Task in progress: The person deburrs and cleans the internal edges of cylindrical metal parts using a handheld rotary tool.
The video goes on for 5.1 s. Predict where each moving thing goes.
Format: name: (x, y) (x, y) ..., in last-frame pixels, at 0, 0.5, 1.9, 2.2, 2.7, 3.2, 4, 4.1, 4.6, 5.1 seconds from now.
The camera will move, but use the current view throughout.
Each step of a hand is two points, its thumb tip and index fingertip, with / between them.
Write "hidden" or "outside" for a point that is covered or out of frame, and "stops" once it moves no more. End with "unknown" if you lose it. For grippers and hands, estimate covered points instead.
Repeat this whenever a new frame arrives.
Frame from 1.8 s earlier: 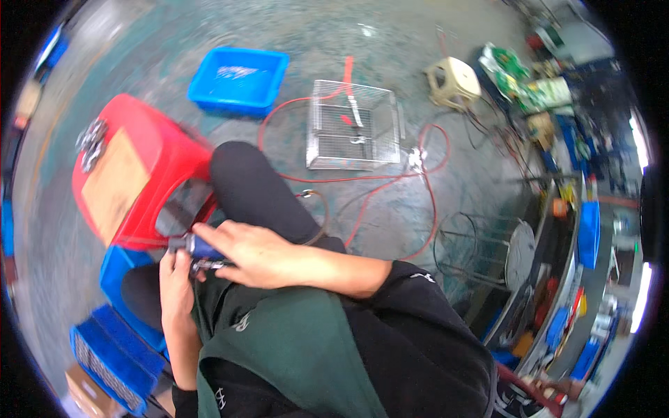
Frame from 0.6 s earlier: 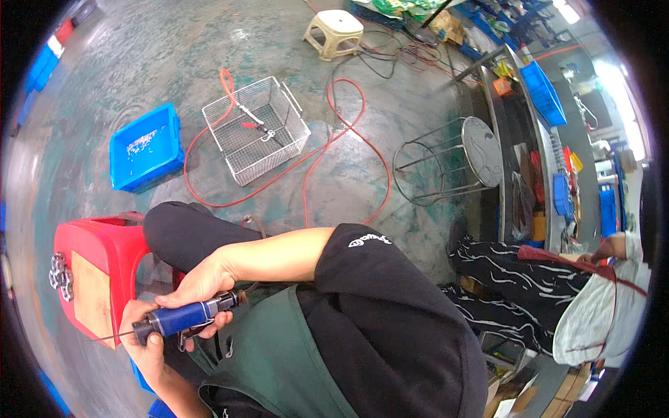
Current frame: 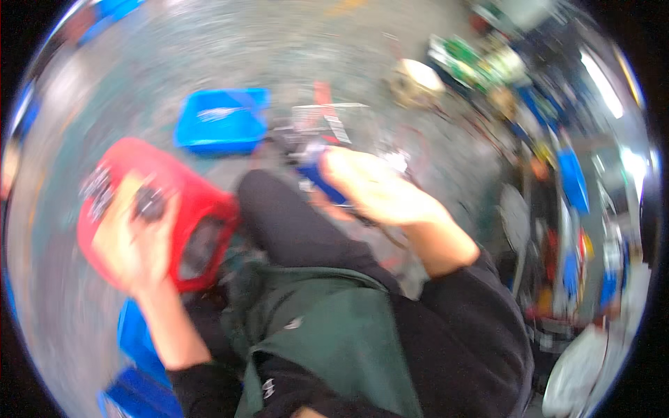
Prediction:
blue pneumatic file tool: (319, 173) (164, 240) (175, 239) (170, 239) (167, 238) (171, 242) stops
steel hex nut: (149, 203) (86, 252) (93, 240) (97, 234) (101, 230) (102, 233) (91, 235) (92, 235) (98, 229) (92, 231)
left hand: (131, 201)/(138, 183) (78, 263)/(83, 235) (78, 256)/(91, 224) (80, 251)/(96, 219) (84, 248)/(96, 217) (86, 251)/(94, 222) (83, 243)/(89, 224) (84, 242)/(90, 224) (94, 240)/(94, 217) (78, 248)/(84, 224)
right hand: (320, 161)/(313, 186) (156, 235)/(178, 242) (172, 244)/(185, 239) (163, 239)/(171, 236) (161, 237)/(164, 231) (162, 234)/(163, 233) (163, 230)/(168, 241) (163, 230)/(168, 240) (161, 227)/(167, 241) (159, 220)/(168, 252)

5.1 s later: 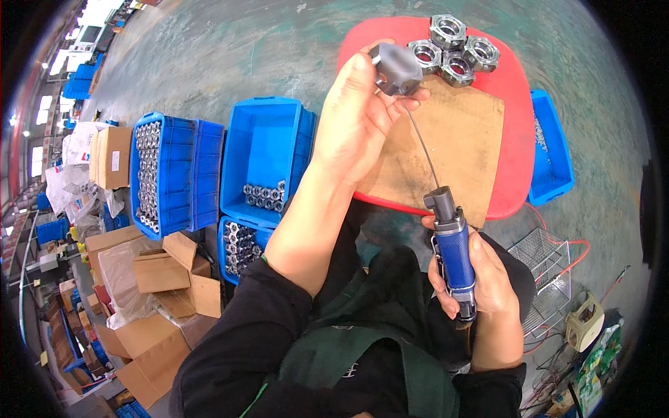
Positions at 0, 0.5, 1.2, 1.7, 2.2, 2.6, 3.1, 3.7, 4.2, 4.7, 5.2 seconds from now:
steel hex nut: (395, 69) (393, 69) (421, 94) (393, 64) (397, 74) (417, 96) (399, 69) (400, 76) (420, 93) (377, 61) (392, 72)
left hand: (351, 53)/(388, 41) (371, 67)/(373, 34) (406, 106)/(407, 56) (363, 59)/(377, 41) (380, 74)/(383, 48) (412, 114)/(414, 57) (382, 72)/(387, 44) (385, 77)/(384, 43) (413, 116)/(405, 51) (361, 64)/(360, 38) (385, 82)/(369, 36)
right hand: (479, 226)/(425, 222) (475, 232)/(427, 223) (474, 235)/(430, 214) (483, 228)/(424, 225) (475, 231)/(426, 222) (483, 222)/(417, 234) (482, 225)/(424, 225) (479, 230)/(427, 222) (479, 227)/(417, 230) (488, 224)/(425, 226) (481, 226)/(422, 223)

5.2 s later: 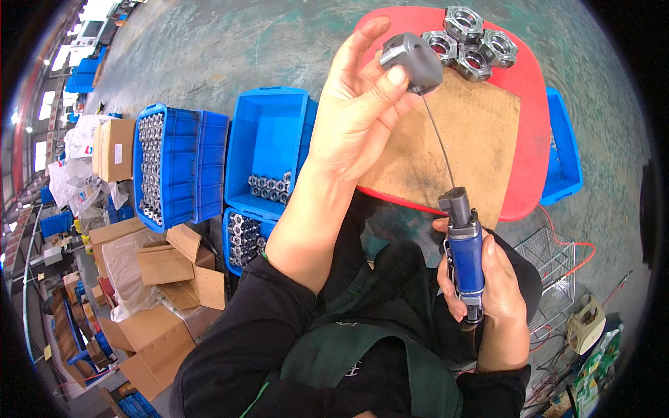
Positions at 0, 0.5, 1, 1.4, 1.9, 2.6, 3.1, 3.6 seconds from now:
blue pneumatic file tool: (465, 253) (475, 259) (490, 250) (499, 276) (457, 374) (438, 366) (422, 362) (415, 359)
steel hex nut: (412, 64) (433, 87) (405, 85) (417, 138) (398, 307) (388, 321) (347, 316) (356, 333)
left hand: (404, 74)/(387, 25) (425, 98)/(420, 38) (385, 62)/(411, 62) (381, 110)/(434, 114) (379, 299)/(419, 280) (374, 317)/(407, 303) (319, 309)/(356, 294) (335, 326)/(367, 312)
right hand: (497, 231)/(436, 224) (500, 227)/(431, 237) (528, 243)/(447, 225) (534, 249)/(461, 249) (482, 370)/(433, 354) (455, 366)/(428, 364) (425, 371)/(425, 356) (414, 367)/(420, 355)

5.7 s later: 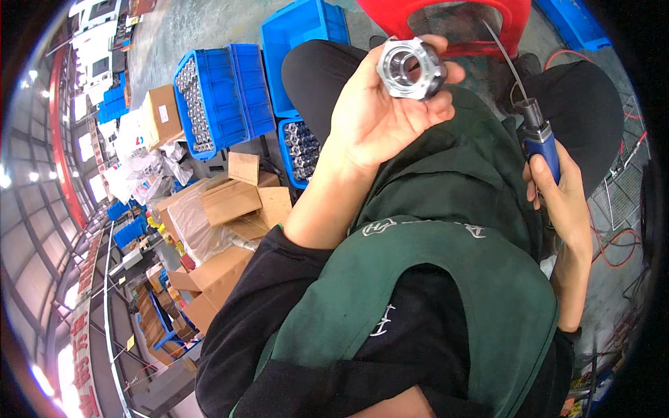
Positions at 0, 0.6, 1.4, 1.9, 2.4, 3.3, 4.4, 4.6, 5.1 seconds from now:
blue pneumatic file tool: (540, 149) (518, 184) (513, 196) (564, 156) (575, 151) (576, 159) (595, 167) (604, 170) (612, 187)
steel hex nut: (411, 69) (409, 41) (397, 40) (389, 41) (387, 49) (274, 62) (311, 91) (314, 80) hidden
left hand: (382, 39)/(435, 43) (381, 34)/outside (360, 22)/(390, 1) (352, 30)/(413, 15) (365, 35)/(433, 28) (294, 54)/(319, 39) (326, 84)/(322, 91) (326, 79)/(321, 83) (330, 79)/(327, 77)
right hand: (535, 154)/(526, 143) (527, 183)/(511, 181) (526, 172)/(495, 191) (557, 152)/(544, 145) (571, 145)/(557, 139) (585, 161)/(556, 145) (603, 145)/(582, 146) (612, 153)/(589, 153) (612, 181)/(598, 176)

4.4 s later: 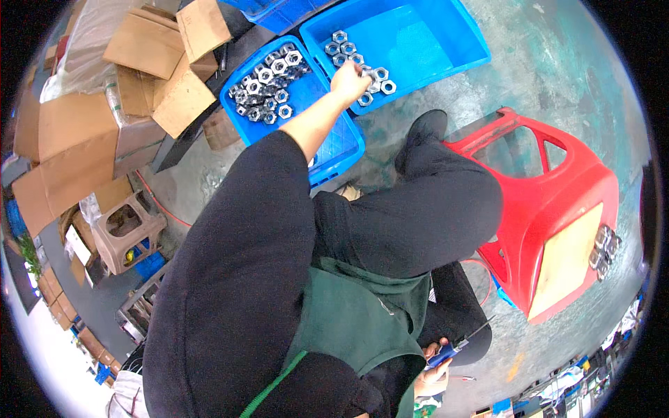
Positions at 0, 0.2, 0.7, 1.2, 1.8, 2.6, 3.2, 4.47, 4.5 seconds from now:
blue pneumatic file tool: (441, 356) (443, 361) (439, 367) (440, 365) (452, 344) (432, 352) (440, 364) (432, 345) (432, 345)
steel hex nut: (358, 69) (367, 56) hidden hidden (357, 61) (357, 61) hidden hidden hidden
left hand: (372, 79)/(358, 72) (371, 66)/(362, 58) (367, 60)/(366, 54) (352, 74)/(370, 62) (337, 119)/(347, 105) (341, 105)/(347, 96) (355, 75)/(369, 65) (357, 63)/(368, 53) (362, 59)/(373, 49)
right hand: (455, 357)/(445, 339) (454, 363)/(444, 345) (441, 366)/(436, 353) (450, 365)/(443, 346) (462, 352)/(456, 326) (442, 359)/(437, 336) (447, 373)/(442, 351) (440, 354)/(432, 329) (440, 355)/(432, 330)

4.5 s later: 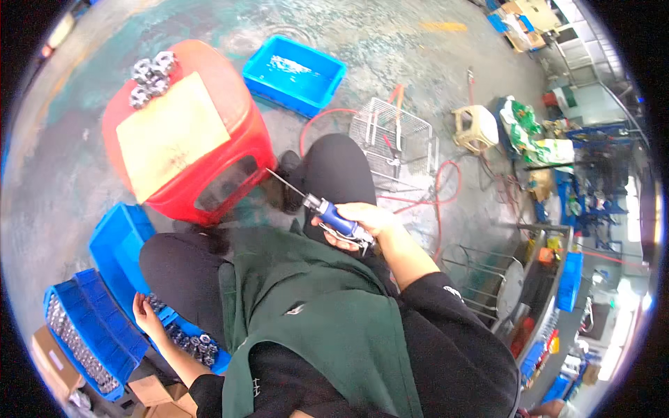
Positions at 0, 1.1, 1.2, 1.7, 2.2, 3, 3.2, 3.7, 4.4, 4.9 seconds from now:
blue pneumatic file tool: (334, 218) (333, 214) (334, 212) (326, 205) (267, 238) (266, 239) (278, 221) (290, 165) (266, 168) (271, 160)
steel hex nut: (163, 63) (143, 70) (142, 71) (153, 157) (240, 261) (242, 250) (248, 237) (190, 140) (183, 144) (184, 140)
left hand: (145, 298)/(138, 290) (144, 75)/(136, 64) (142, 74)/(135, 64) (138, 151)/(152, 143) (238, 249)/(240, 234) (257, 242)/(258, 240) (262, 230)/(260, 227) (205, 150)/(199, 128) (197, 153)/(182, 145) (198, 148)/(182, 139)
right hand: (344, 206)/(320, 222) (337, 206)/(315, 222) (338, 204)/(316, 220) (330, 226)/(309, 214) (279, 268)/(263, 251) (283, 266)/(263, 222) (285, 246)/(273, 202) (295, 177)/(285, 160) (263, 181)/(265, 166) (268, 171)/(270, 145)

